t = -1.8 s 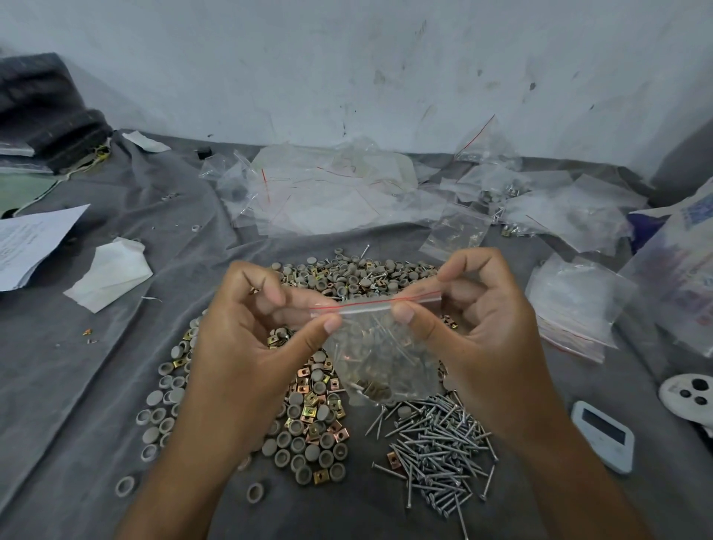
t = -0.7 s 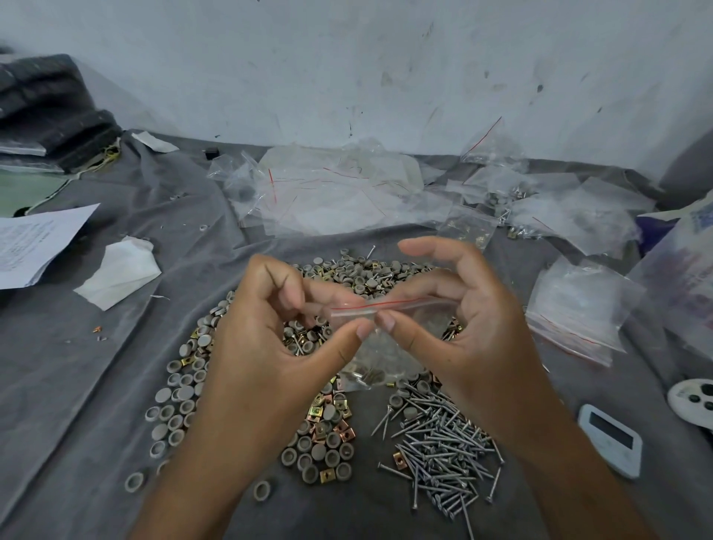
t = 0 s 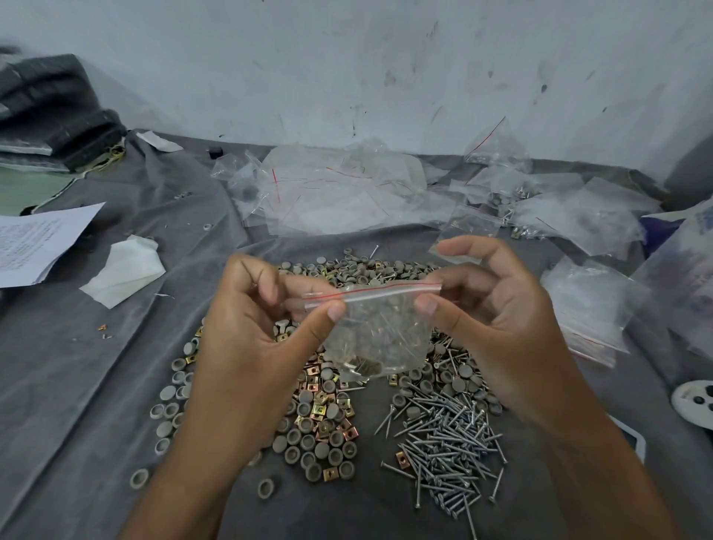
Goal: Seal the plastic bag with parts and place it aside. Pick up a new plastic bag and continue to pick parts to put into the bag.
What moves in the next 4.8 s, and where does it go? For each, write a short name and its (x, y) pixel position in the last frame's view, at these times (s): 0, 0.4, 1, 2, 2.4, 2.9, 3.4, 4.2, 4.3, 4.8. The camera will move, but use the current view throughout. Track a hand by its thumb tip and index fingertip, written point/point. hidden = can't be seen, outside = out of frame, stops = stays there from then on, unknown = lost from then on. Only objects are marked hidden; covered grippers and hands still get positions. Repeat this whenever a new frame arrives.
clear zip bag filled with parts: (373, 330) (389, 340) (395, 347) (400, 343) (410, 338) (412, 339) (421, 334) (612, 181) (596, 211) (590, 227)
clear zip bag with red strip: (590, 305) (590, 305) (590, 305) (590, 305) (590, 305) (590, 305) (590, 305) (590, 305) (590, 305) (575, 296)
left hand: (340, 305)/(280, 297) (378, 321)/(311, 290) (385, 314)/(327, 289) (380, 308)/(310, 296) (372, 309)/(296, 299) (368, 313)/(279, 303) (374, 305)/(326, 312) (331, 356)/(323, 344) (334, 355)/(324, 343) (318, 366)/(323, 358)
right hand: (417, 301)/(435, 250) (420, 299)/(442, 260) (415, 307)/(437, 271) (431, 305)/(451, 275) (441, 299)/(466, 277) (451, 302)/(479, 282) (383, 373)/(380, 325) (628, 172)/(623, 180) (610, 203)/(613, 200) (571, 361)/(569, 341)

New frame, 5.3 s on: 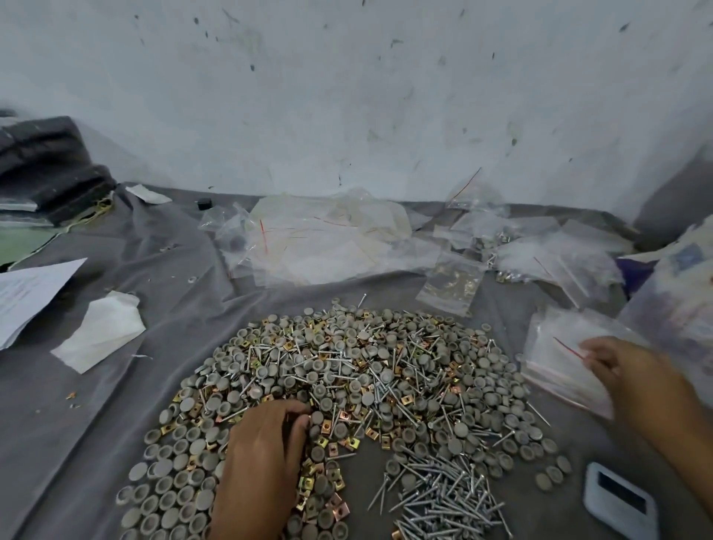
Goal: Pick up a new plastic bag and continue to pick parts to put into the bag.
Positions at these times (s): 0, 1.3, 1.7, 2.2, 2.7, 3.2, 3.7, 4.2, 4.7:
clear zip bag with red strip: (582, 347) (324, 412) (314, 421) (273, 420) (253, 410) (250, 410) (239, 418) (243, 421) (240, 426)
grey plastic cap: hidden hidden hidden hidden hidden (388, 372) (338, 401) hidden hidden
left hand: (304, 422)/(307, 411) (321, 418)/(318, 413) (311, 429)/(324, 419) (240, 425)/(244, 413) (268, 422)/(290, 404) (309, 427)/(293, 384) (313, 426)/(288, 383) (317, 431)/(292, 384) (317, 435)/(293, 383)
right hand: (592, 366)/(584, 356) (342, 413)/(369, 386) (326, 413)/(320, 424) (319, 427)/(325, 452) (390, 369)/(390, 364) (385, 366)/(387, 367) (335, 401)/(344, 392) (369, 416)/(373, 409) (366, 401)/(367, 390)

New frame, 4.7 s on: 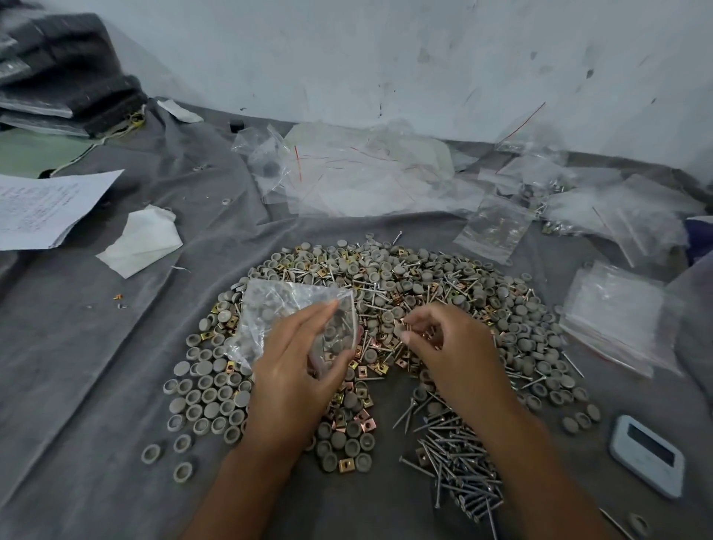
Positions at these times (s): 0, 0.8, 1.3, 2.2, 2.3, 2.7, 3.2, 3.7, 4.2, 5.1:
grey plastic cap: (400, 331) (333, 338) hidden hidden hidden hidden hidden hidden hidden hidden
right hand: (401, 329)/(403, 319) (338, 350)/(342, 328) (384, 329)/(383, 306) (345, 339)/(347, 321) (379, 322)/(378, 310) (377, 339)/(378, 335) (362, 332)/(358, 321) (378, 342)/(375, 328) (341, 345)/(341, 330) (378, 315)/(378, 321)

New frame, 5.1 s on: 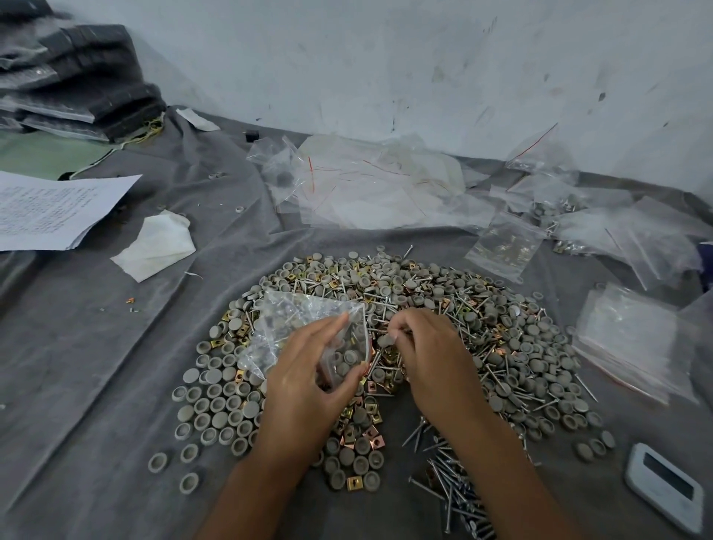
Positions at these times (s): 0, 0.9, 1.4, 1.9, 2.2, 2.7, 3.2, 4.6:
clear zip bag with red strip: (305, 330) (304, 331) (330, 311) (319, 318) (325, 320) (342, 307) (357, 331) (379, 297)
small bunch of silver screws: hidden hidden hidden (407, 335) (410, 329) (405, 376) (436, 265) hidden
left hand: (363, 370)/(343, 313) (365, 371)/(345, 311) (371, 357)/(341, 285) (348, 377)/(311, 280) (335, 353)/(317, 263) (304, 265)/(331, 229) (373, 355)/(400, 266) (385, 323)/(378, 264)
right hand: (390, 330)/(389, 336) (367, 371)/(369, 358) (374, 381)/(380, 362) (412, 341)/(415, 345) (414, 336)/(413, 338) (408, 376)/(405, 379) (467, 261)/(450, 248) (433, 350)/(444, 336)

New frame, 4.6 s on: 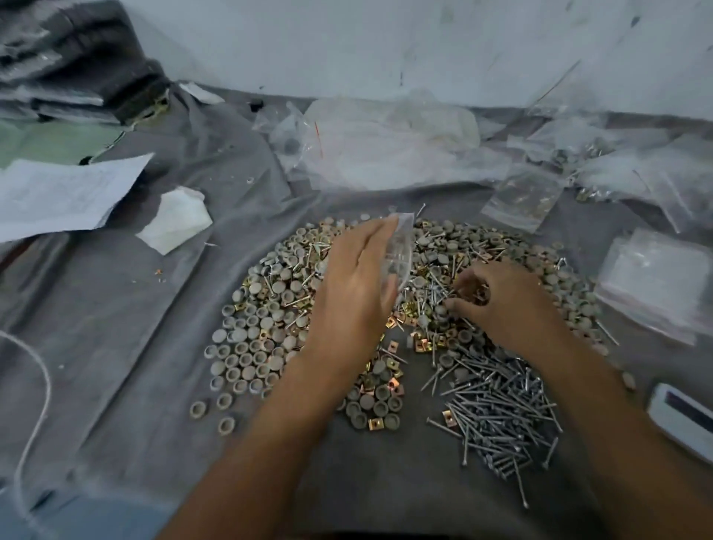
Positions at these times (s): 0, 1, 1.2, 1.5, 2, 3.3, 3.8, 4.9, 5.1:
clear zip bag with red strip: (384, 254) (369, 278) stops
small bunch of silver screws: hidden (439, 278) (445, 276) (427, 276) (394, 288) hidden hidden hidden hidden
left hand: (392, 279)/(382, 221) (400, 314)/(391, 262) (401, 312)/(391, 260) (404, 315)/(393, 255) (405, 312)/(387, 255) (399, 305)/(381, 249) (401, 307)/(385, 250) (398, 303)/(378, 247) (400, 306)/(380, 247)
right hand: (442, 305)/(453, 291) (444, 278)/(443, 270) (455, 264)/(450, 263) (432, 272)/(426, 268) (403, 287)/(406, 272) (427, 304)/(433, 290) (443, 269)/(440, 261) (402, 346)/(405, 336) (412, 330)/(412, 329)

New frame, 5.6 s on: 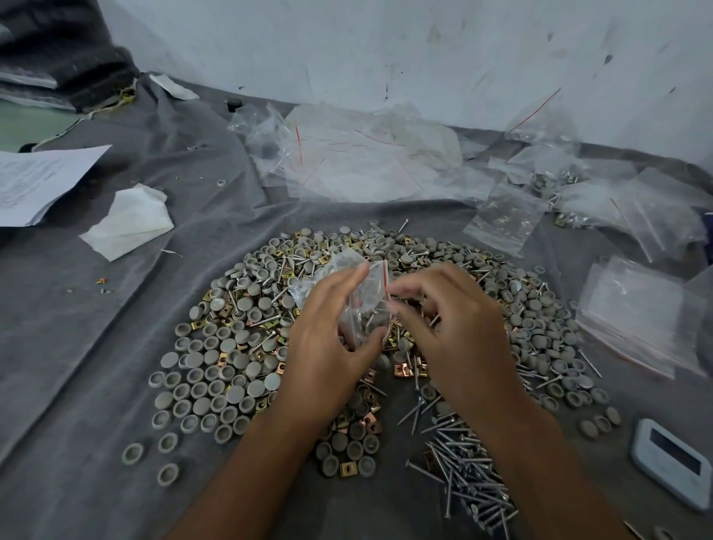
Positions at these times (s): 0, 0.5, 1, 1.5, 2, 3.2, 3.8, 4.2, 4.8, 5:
right hand: (392, 303)/(393, 292) (391, 369)/(393, 354) (395, 375)/(397, 368) (387, 304)/(394, 285) (386, 299)/(386, 279) (407, 302)/(403, 292) (387, 382)/(372, 363) (413, 327)/(401, 319) (381, 374)/(390, 356) (386, 368)/(389, 354)

